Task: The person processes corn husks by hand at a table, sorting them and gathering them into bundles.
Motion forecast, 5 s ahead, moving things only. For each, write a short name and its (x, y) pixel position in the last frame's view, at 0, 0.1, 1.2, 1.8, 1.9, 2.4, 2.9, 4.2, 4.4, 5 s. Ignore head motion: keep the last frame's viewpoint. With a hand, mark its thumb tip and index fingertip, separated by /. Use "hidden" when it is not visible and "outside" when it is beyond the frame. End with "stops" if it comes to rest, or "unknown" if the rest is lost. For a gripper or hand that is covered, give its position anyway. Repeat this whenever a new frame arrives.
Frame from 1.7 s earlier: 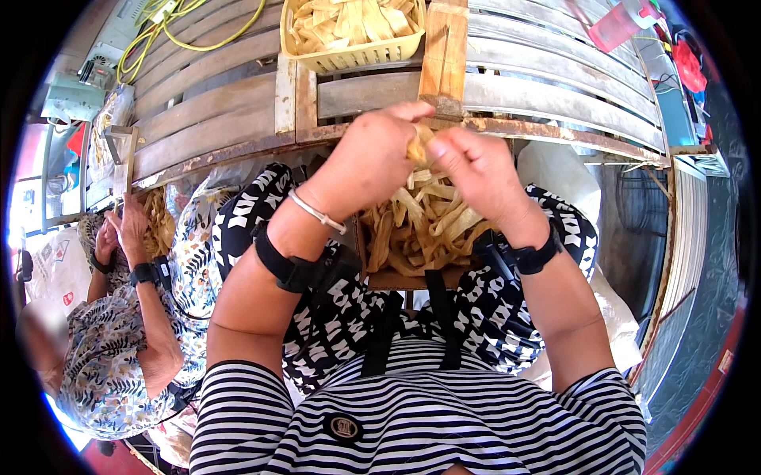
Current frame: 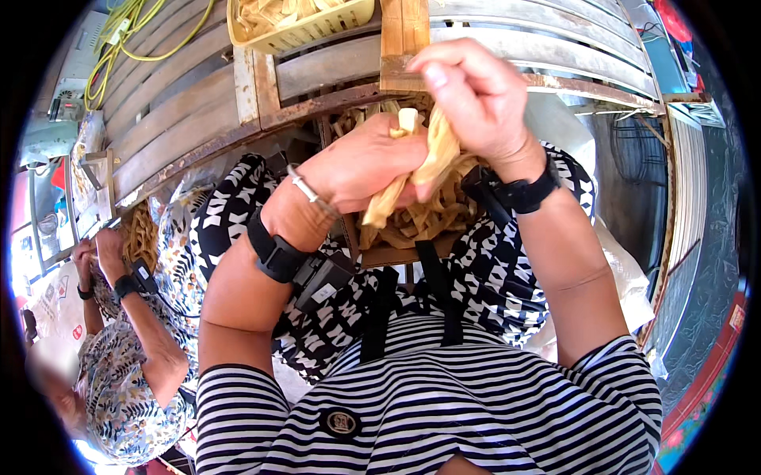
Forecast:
long pale yellow husk strip: (440, 145) (443, 145) (400, 121) (404, 101) (410, 75) (410, 57) (415, 118) (393, 97) (396, 116) (401, 51)
bundle of knotted yellow husk pieces: (392, 176) (393, 183) (350, 112) (339, 91) (345, 72) (347, 63) (384, 133) (301, 106) (346, 108) (354, 53)
left hand: (419, 121)/(426, 140) (444, 157)/(447, 180) (383, 104)/(389, 102) (381, 87)/(378, 81) (381, 67)/(379, 64) (377, 49)/(378, 46) (430, 135)/(447, 117) (337, 67)/(341, 66) (383, 89)/(383, 83) (375, 42)/(364, 46)
right hand: (411, 87)/(400, 81) (435, 64)/(422, 68) (409, 102)/(413, 142) (424, 92)/(426, 100) (431, 72)/(435, 73) (434, 51)/(432, 37) (417, 98)/(407, 116) (426, 89)/(429, 135) (407, 101)/(412, 138) (420, 45)/(436, 46)

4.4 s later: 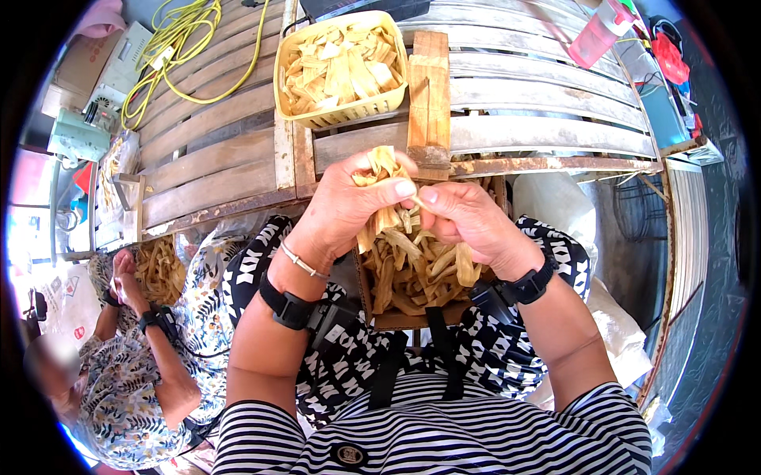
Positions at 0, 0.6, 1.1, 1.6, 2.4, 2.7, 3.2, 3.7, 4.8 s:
long pale yellow husk strip: (416, 202) (422, 136) (422, 241) (431, 207) (412, 198) (421, 197) (426, 133) (423, 201) (424, 236)
bundle of knotted yellow husk pieces: (376, 192) (382, 135) (402, 209) (408, 230) (343, 198) (379, 197) (380, 137) (382, 181) (408, 216)
left hand: (407, 180)/(407, 172) (401, 127)/(391, 129) (431, 210)/(433, 223) (425, 214)/(443, 190) (381, 170)/(388, 169) (411, 184)/(410, 170) (404, 132)/(399, 129) (414, 170)/(420, 173) (415, 213)/(415, 203)
right hand: (425, 189)/(428, 220) (438, 130)/(452, 131) (431, 184)/(421, 177) (426, 205)/(417, 211) (444, 182)/(433, 226) (430, 183)/(423, 216) (442, 133)/(455, 133) (420, 187)/(433, 188) (423, 199)/(428, 204)

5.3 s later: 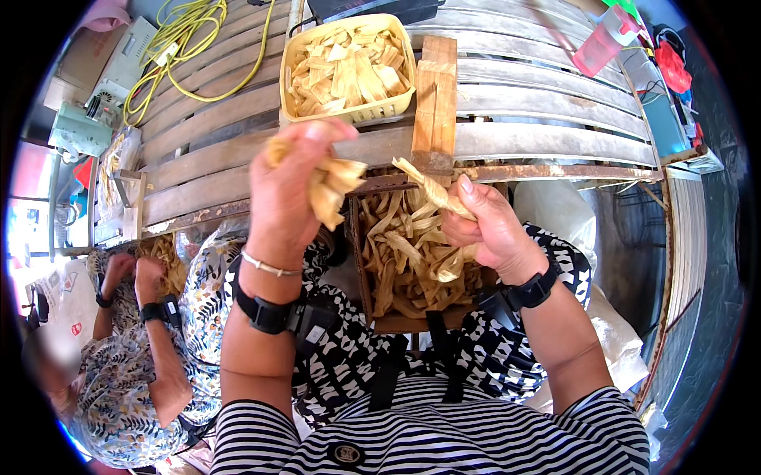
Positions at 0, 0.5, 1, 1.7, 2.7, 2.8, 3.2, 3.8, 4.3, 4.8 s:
long pale yellow husk strip: (435, 192) (433, 189) (456, 132) (457, 248) (425, 199) (428, 205) (422, 192) (436, 139) (422, 221) (435, 211)
bundle of knotted yellow husk pieces: (319, 176) (384, 195) (387, 146) hidden hidden hidden hidden hidden hidden hidden
small bundle of knotted yellow husk pieces: hidden hidden hidden hidden hidden hidden hidden (389, 138) (394, 175) (412, 231)
left hand: (331, 136)/(348, 138) (408, 178)/(408, 169) (415, 145)/(412, 145) (472, 267)/(482, 269) (420, 205)/(424, 204) (424, 201)/(425, 205) (390, 167)/(394, 159) (414, 141)/(408, 135) (421, 177)/(430, 185) (434, 222)/(448, 201)
right hand: (463, 174)/(456, 212) (450, 181)/(454, 198) (460, 127)/(470, 129) (451, 177)/(454, 185) (424, 202)/(430, 202) (431, 194)/(429, 206) (458, 183)/(457, 226) (449, 137)/(464, 142) (433, 176)/(424, 163) (426, 211)/(428, 218)

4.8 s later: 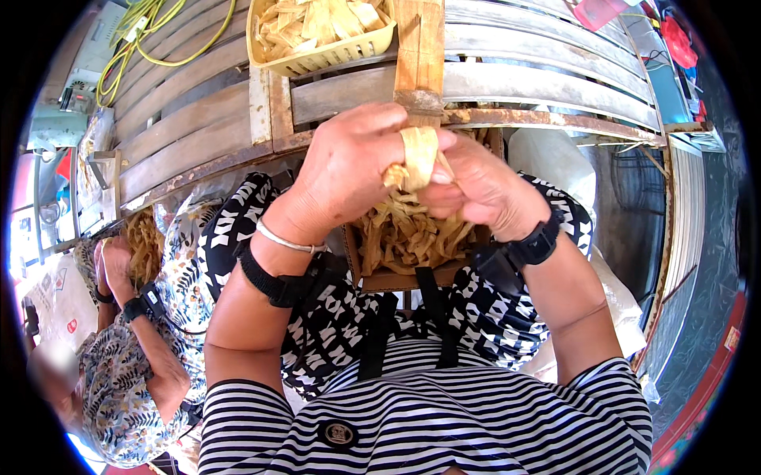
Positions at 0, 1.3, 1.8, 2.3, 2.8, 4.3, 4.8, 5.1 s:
long pale yellow husk strip: (420, 154) (414, 146) (433, 67) (468, 201) (398, 136) (415, 145) (435, 71) (406, 117)
small bundle of knotted yellow husk pieces: (394, 178) (363, 127) (349, 72) (395, 272) (382, 164) (342, 135) (359, 74) (364, 97)
left hand: (419, 167)/(434, 142) (396, 127)/(388, 122) (370, 72)/(371, 71) (461, 217)/(475, 222) (406, 139)/(410, 123) (396, 136)/(387, 131) (384, 71)/(379, 77) (396, 91)/(404, 92)
right hand: (409, 154)/(411, 162) (427, 128)/(431, 149) (446, 63)/(460, 65) (453, 98)/(443, 100) (416, 122)/(404, 126) (436, 135)/(435, 156) (440, 69)/(458, 74) (412, 102)/(420, 95)

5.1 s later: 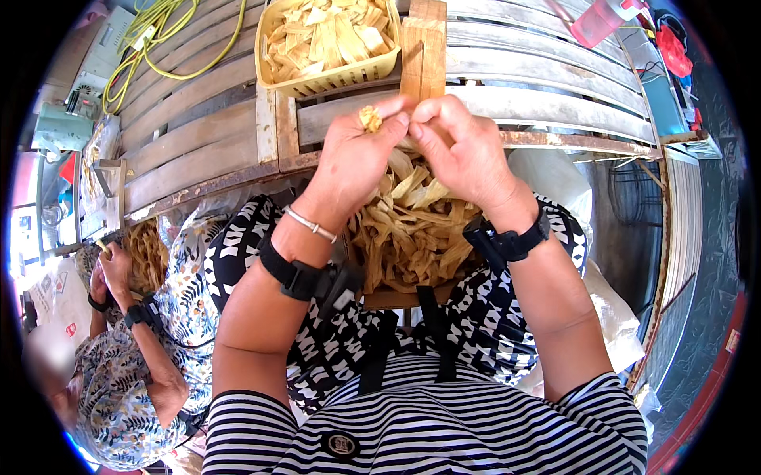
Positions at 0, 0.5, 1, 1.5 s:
long pale yellow husk strip: (410, 140) (437, 199) (416, 155) (420, 190)
small bundle of knotted yellow husk pieces: (370, 120) (411, 186) (395, 176) (357, 165)
left hand: (401, 115)/(409, 115) (452, 222)/(467, 196) (412, 164)/(421, 143) (398, 168)/(403, 167)
right hand: (417, 126)/(424, 119) (430, 141)/(430, 161) (435, 148)/(424, 151) (423, 166)/(416, 201)

